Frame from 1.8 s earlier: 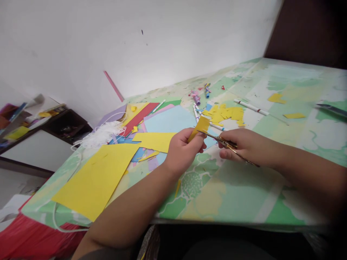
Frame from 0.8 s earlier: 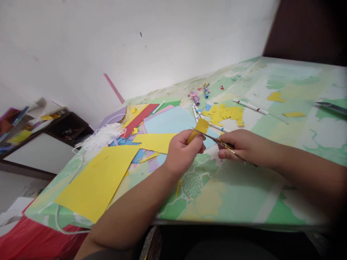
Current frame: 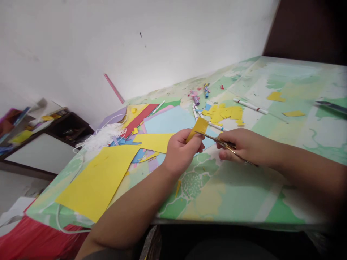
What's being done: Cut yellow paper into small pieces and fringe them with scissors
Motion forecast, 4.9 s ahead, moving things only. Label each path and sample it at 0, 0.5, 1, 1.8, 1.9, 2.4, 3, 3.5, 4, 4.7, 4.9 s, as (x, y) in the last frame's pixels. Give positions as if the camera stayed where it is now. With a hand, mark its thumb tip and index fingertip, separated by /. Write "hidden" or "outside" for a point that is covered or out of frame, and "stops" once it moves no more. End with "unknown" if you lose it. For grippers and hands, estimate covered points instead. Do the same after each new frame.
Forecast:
left hand: (201, 135)/(202, 145) (199, 127)/(201, 135) (203, 130)/(205, 139) (205, 131)/(206, 143) (205, 131)/(205, 143) (206, 131)/(206, 140) (203, 130)/(204, 137) (206, 132)/(206, 141) stops

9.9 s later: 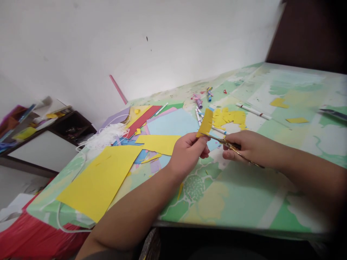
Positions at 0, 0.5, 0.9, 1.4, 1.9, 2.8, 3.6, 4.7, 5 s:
left hand: (208, 137)/(210, 143) (211, 137)/(210, 147) (210, 137)/(211, 145) (209, 137)/(210, 145) (207, 139)/(209, 145) (204, 136)/(206, 147) (204, 132)/(204, 138) (208, 136)/(208, 148) (208, 136)/(208, 147)
right hand: (218, 154)/(233, 153) (218, 155)/(232, 154) (218, 156)/(231, 154) (218, 155)/(232, 154) (219, 158)/(229, 156) (216, 156)/(233, 154) (219, 150)/(223, 148) (216, 154)/(233, 153) (217, 155)/(234, 153)

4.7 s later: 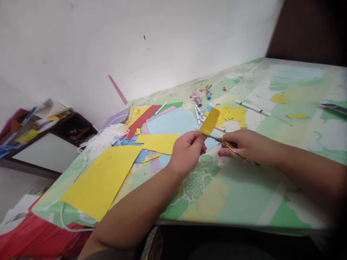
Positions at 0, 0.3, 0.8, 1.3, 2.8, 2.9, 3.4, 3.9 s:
small yellow paper strip: (210, 121) (210, 121) (208, 121) (203, 119) (207, 120) (207, 120) (209, 120) (211, 121)

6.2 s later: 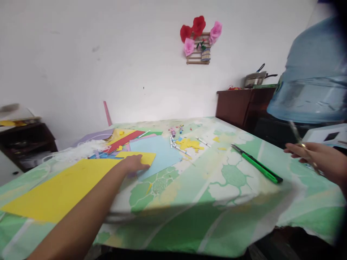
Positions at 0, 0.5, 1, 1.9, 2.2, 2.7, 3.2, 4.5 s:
gold-handled scissors: hidden hidden (230, 172) (224, 158) (218, 158) (239, 195) (230, 198) (237, 197)
notched yellow paper piece: (140, 157) (139, 151) (134, 153) (184, 178) (185, 191) (189, 179) (197, 180) (198, 180)
left hand: (149, 166)/(142, 158) (137, 152)/(136, 151) (131, 153)/(133, 146) (117, 181)/(118, 178) (182, 197)/(180, 182) (187, 179)/(190, 179) (196, 186)/(197, 188) (197, 181)/(197, 184)

